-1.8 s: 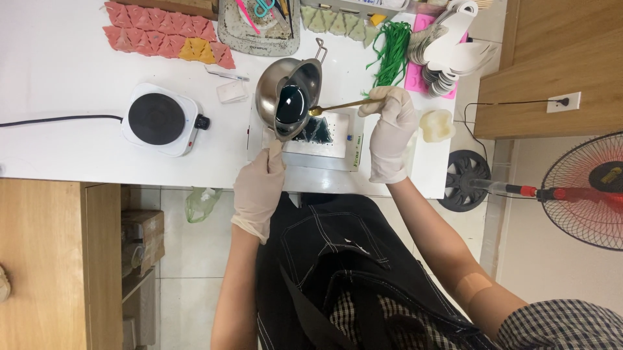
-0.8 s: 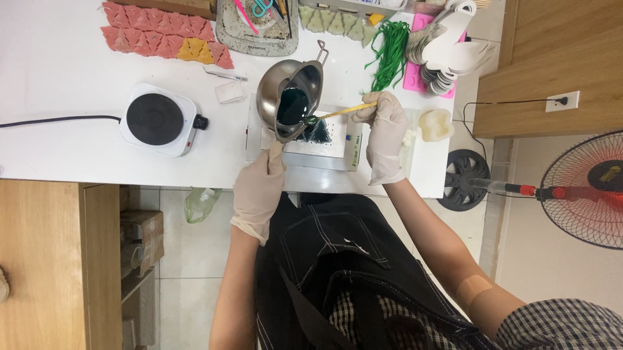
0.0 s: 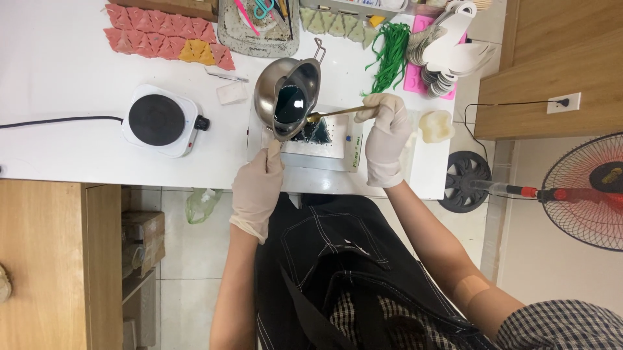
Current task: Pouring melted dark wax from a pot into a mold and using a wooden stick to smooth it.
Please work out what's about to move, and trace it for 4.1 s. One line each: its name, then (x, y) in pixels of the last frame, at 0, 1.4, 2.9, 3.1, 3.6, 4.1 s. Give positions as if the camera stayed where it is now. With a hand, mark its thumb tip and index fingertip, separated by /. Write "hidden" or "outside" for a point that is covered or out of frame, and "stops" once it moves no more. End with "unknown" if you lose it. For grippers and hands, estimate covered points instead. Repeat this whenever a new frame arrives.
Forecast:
long thin gold spoon: (343, 112) (340, 124) (344, 117) (347, 120) (337, 129) (333, 101)
right hand: (386, 101)/(371, 103) (378, 120)/(364, 122) (388, 105)/(370, 107) (388, 112)/(371, 116) (366, 129)/(358, 136) (371, 94)/(357, 92)

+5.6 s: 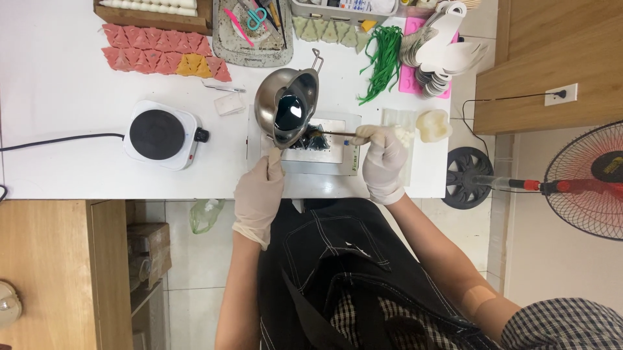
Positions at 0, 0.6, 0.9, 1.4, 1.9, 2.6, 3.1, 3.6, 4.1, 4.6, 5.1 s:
stainless steel melting pot: (286, 105) (306, 115) (305, 117) (296, 111) (298, 106) (301, 108) (293, 105) stops
long thin gold spoon: (338, 133) (343, 114) (337, 119) (349, 126) (346, 130) (338, 105) (337, 113) (343, 123) (336, 127) (326, 101) (326, 106)
left hand: (279, 155)/(277, 167) (295, 168)/(290, 173) (294, 167)/(291, 173) (288, 158)/(288, 170) (293, 153)/(293, 167) (296, 155)/(295, 169) (285, 151)/(287, 166) (281, 145)/(282, 168) (278, 147)/(280, 165) (280, 151)/(280, 167) (281, 151)/(279, 167)
right hand: (376, 132)/(364, 134) (379, 105)/(364, 106) (379, 106)/(362, 109) (391, 114)/(374, 117) (370, 133)/(367, 135) (370, 94)/(356, 97) (375, 100)/(358, 104) (383, 115)/(368, 116) (367, 127)/(358, 128) (362, 90)/(347, 91) (365, 91)/(351, 95)

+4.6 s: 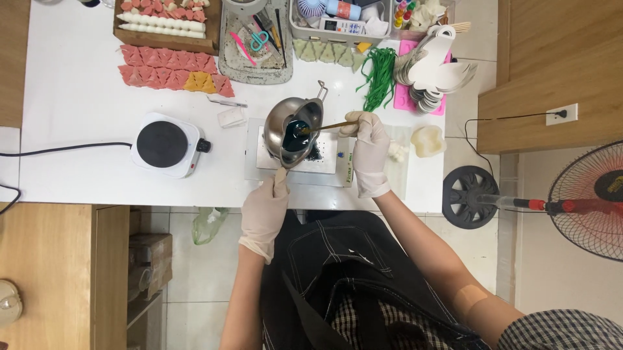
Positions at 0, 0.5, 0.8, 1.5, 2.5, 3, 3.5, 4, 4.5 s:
long thin gold spoon: (330, 126) (330, 131) (344, 138) (335, 158) (334, 128) (345, 139) (351, 147) (344, 136) (333, 130)
right hand: (365, 117)/(351, 118) (369, 118)/(355, 120) (385, 126)/(368, 130) (358, 165)/(358, 165) (371, 118)/(355, 120) (388, 129)/(371, 131) (391, 147)/(378, 147) (385, 131)/(370, 129) (371, 120)/(356, 121)

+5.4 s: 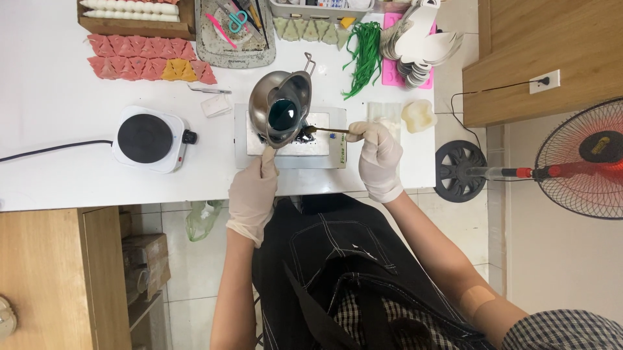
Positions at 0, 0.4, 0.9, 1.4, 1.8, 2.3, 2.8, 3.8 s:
long thin gold spoon: (331, 130) (332, 120) (319, 108) (328, 118) (338, 128) (335, 129) (321, 103) (338, 131)
right hand: (367, 128)/(356, 129) (371, 112)/(357, 113) (352, 98)/(337, 98) (368, 106)/(351, 108) (380, 118)/(365, 119) (373, 125)/(360, 126) (355, 95)/(340, 95) (377, 122)/(363, 125)

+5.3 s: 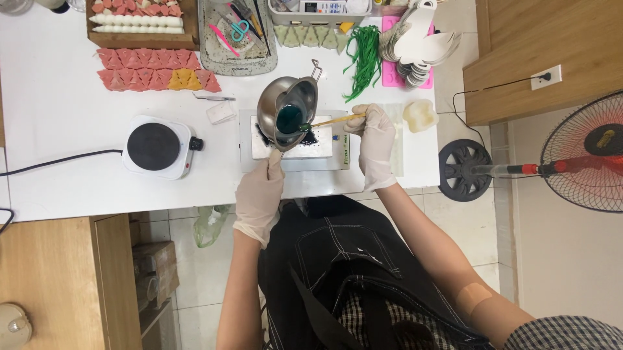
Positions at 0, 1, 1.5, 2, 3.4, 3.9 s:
long thin gold spoon: (333, 121) (336, 128) (324, 107) (324, 114) stops
right hand: (373, 108)/(357, 111) (375, 121)/(362, 121) (356, 98)/(341, 98) (362, 101)/(347, 104) stops

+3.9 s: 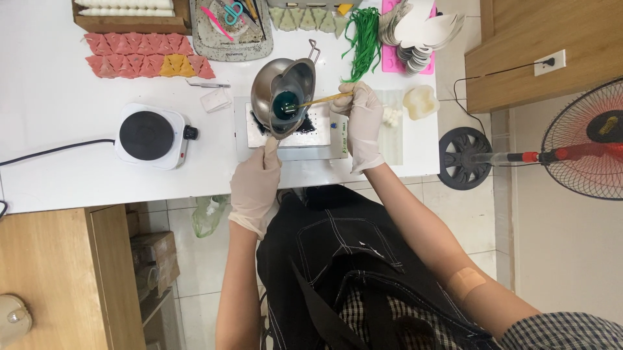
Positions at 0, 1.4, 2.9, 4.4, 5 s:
stainless steel melting pot: (283, 95) (275, 93) (275, 92) (267, 92) (270, 90)
long thin gold spoon: (320, 100) (325, 98) (332, 121) (315, 99) (331, 110)
right hand: (359, 87)/(344, 90) (370, 88)/(353, 88) (366, 116)/(354, 118) (354, 82)/(338, 85) (365, 105)/(353, 106)

